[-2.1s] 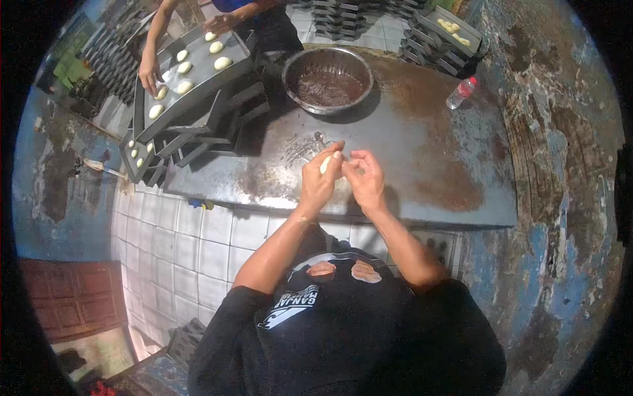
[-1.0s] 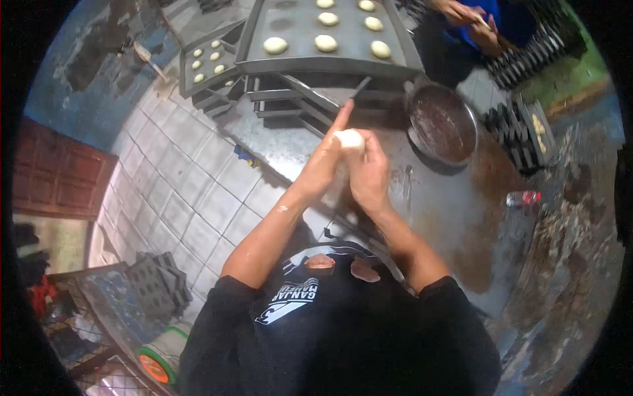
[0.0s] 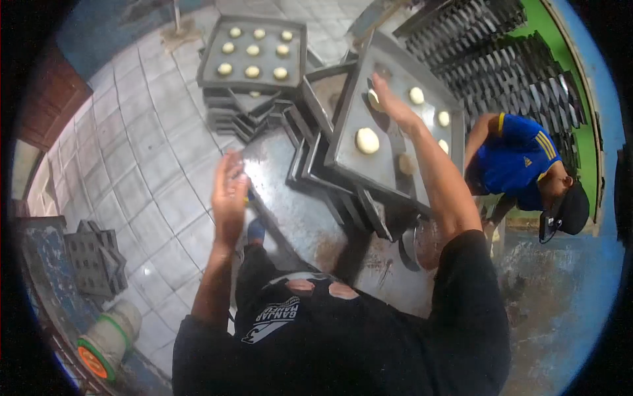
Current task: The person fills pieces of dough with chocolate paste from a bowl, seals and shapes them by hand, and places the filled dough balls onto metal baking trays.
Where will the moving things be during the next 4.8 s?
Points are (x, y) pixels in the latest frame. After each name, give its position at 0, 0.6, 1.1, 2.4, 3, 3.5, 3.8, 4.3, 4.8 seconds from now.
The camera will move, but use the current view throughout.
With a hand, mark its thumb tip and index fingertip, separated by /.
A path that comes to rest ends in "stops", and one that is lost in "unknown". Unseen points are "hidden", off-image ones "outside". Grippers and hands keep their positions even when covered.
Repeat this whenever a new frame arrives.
pale dough ball: (374, 98) (379, 100) (379, 100) (379, 100) (379, 100) (382, 101) stops
left hand: (242, 178)/(230, 153) (217, 304)/(214, 299) (228, 300)/(222, 298) (185, 267)/(188, 267) (225, 192)/(220, 175) (353, 155)/(361, 119) (350, 154)/(352, 117) (357, 158)/(361, 120) (343, 152)/(345, 116)
right hand: (376, 84)/(375, 77) (342, 297)/(340, 297) (308, 323)/(307, 321) (294, 316)/(293, 314) (438, 258)/(438, 250) (454, 215)/(455, 206) stops

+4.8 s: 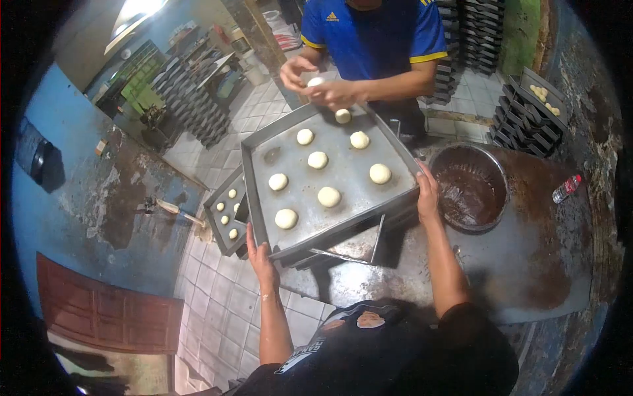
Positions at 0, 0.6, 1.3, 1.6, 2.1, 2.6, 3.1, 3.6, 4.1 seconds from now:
square metal baking tray: (323, 173) (324, 173) (315, 170) (276, 188) (205, 198) (229, 202) (227, 196) stops
pale dough ball: (278, 181) (278, 182) (273, 184) (236, 203) (193, 218) (226, 221) stops
pale dough ball: hidden hidden hidden hidden (297, 217) (297, 217) (291, 217) (320, 344) (434, 372)
left hand: (265, 246)/(252, 226) (266, 246)/(252, 224) (264, 248)/(272, 242) (228, 261)/(236, 253) (195, 244)/(199, 241) (252, 234)/(257, 236) (216, 232)/(217, 225) (311, 329)/(318, 336) (418, 372)/(423, 364)
right hand: (421, 173)/(416, 161) (421, 172)/(415, 159) (416, 172)/(413, 165) (352, 189)/(357, 173) (218, 211)/(215, 197) (221, 239)/(226, 234) (287, 218)/(299, 219) (310, 356)/(318, 344) (435, 390)/(440, 381)

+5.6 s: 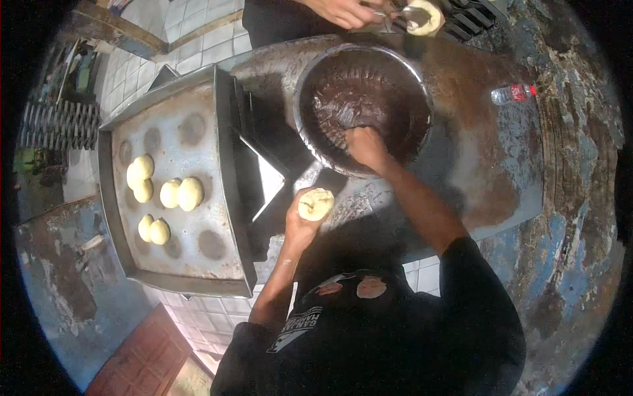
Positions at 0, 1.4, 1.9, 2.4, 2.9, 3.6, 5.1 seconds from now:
pale dough ball: (315, 204) (315, 203) (314, 199) (311, 181) (330, 215) (412, 287) (185, 272)
metal spoon: (348, 123) (389, 196) (368, 132) (349, 159) (372, 215) hidden hidden
left hand: (330, 210)/(318, 190) (324, 215)/(318, 197) (330, 207)/(317, 188) (322, 186)/(309, 170) (342, 224)/(332, 207) (430, 290)/(427, 271) (205, 342)/(187, 323)
right hand: (349, 140)/(349, 138) (391, 208)/(388, 200) (370, 145)/(374, 145) (362, 174)/(356, 171) (384, 240)/(384, 231) (429, 285)/(435, 270) (183, 284)/(175, 264)

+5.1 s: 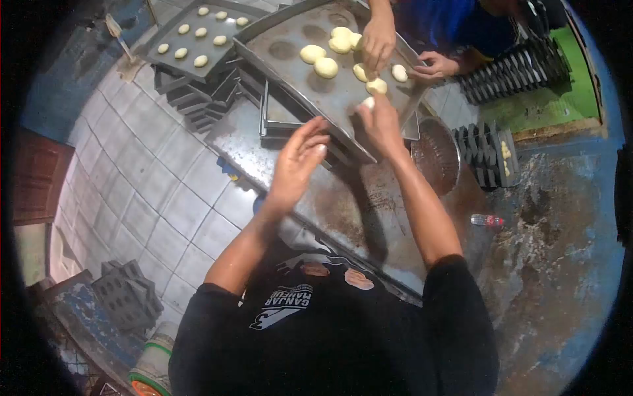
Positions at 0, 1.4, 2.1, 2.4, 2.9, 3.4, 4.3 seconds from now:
pale dough ball: (368, 103) (353, 108) stops
pale dough ball: (325, 67) (378, 222) (377, 259) (392, 217) (401, 175) (397, 167) (417, 225)
metal spoon: hidden (395, 214) (395, 214) (390, 208) (430, 180) (418, 177) hidden
left hand: (324, 149)/(319, 120) (394, 216)/(393, 220) (382, 264)/(384, 257) (407, 232)/(407, 215) (415, 184)/(414, 166) (409, 172)/(407, 160) (425, 240)/(428, 222)
right hand: (363, 103)/(373, 92) (395, 243)/(401, 230) (408, 257)/(406, 254) (398, 223)/(400, 219) (438, 188)/(438, 189) (433, 182)/(430, 186) (436, 230)/(442, 217)

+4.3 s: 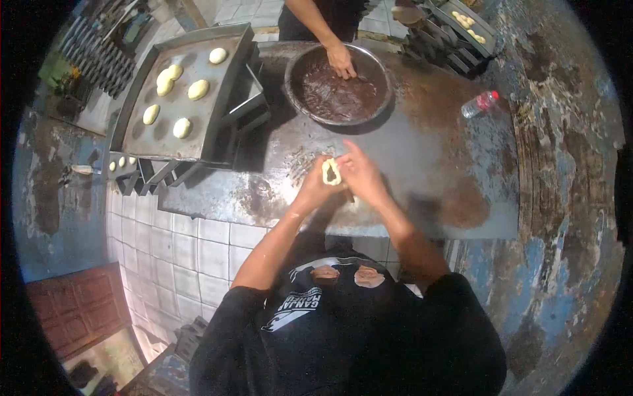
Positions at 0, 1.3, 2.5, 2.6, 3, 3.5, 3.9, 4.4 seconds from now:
pale dough ball: (331, 171) (249, 221) (136, 131) stops
pale dough ball: (150, 114) (150, 114) (150, 114) (150, 114) (134, 155) (290, 217) (302, 233) (279, 161)
metal spoon: hidden hidden hidden hidden hidden (331, 179) (331, 179) (325, 156)
left hand: (344, 184)/(338, 161) (259, 219)/(269, 203) (130, 216)/(128, 208) (121, 208)/(118, 198) (125, 194)/(125, 182) (272, 195)/(288, 201) (312, 232)/(312, 225) (292, 169)/(286, 152)
right hand: (342, 166)/(349, 144) (260, 235)/(260, 195) (124, 131)/(129, 119) (112, 113)/(124, 115) (129, 165)/(132, 153) (282, 224)/(283, 211) (302, 232)/(302, 223) (325, 163)/(329, 164)

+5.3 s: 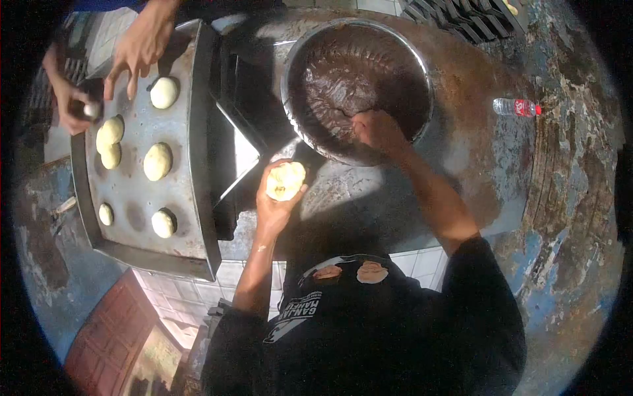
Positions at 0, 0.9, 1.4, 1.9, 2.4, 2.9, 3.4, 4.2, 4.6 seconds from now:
pale dough ball: (285, 181) (322, 179) (361, 248) (396, 291) (398, 314) (353, 343) (300, 343) (139, 196) (143, 196)
metal spoon: (351, 116) (339, 193) hidden hidden hidden hidden (369, 202) stops
left hand: (307, 185)/(288, 162) (324, 191)/(311, 180) (379, 261)/(371, 243) (413, 318)/(415, 305) (421, 343)/(422, 326) (377, 367)/(372, 354) (290, 388)/(288, 358) (155, 307)/(147, 296) (138, 301)/(129, 289)
right hand: (353, 129)/(352, 128) (354, 234)/(351, 222) (383, 278)/(382, 261) (421, 312)/(427, 296) (421, 323)/(437, 300) (381, 363)/(381, 355) (301, 386)/(298, 371) (129, 236)/(116, 221) (98, 173)/(111, 154)

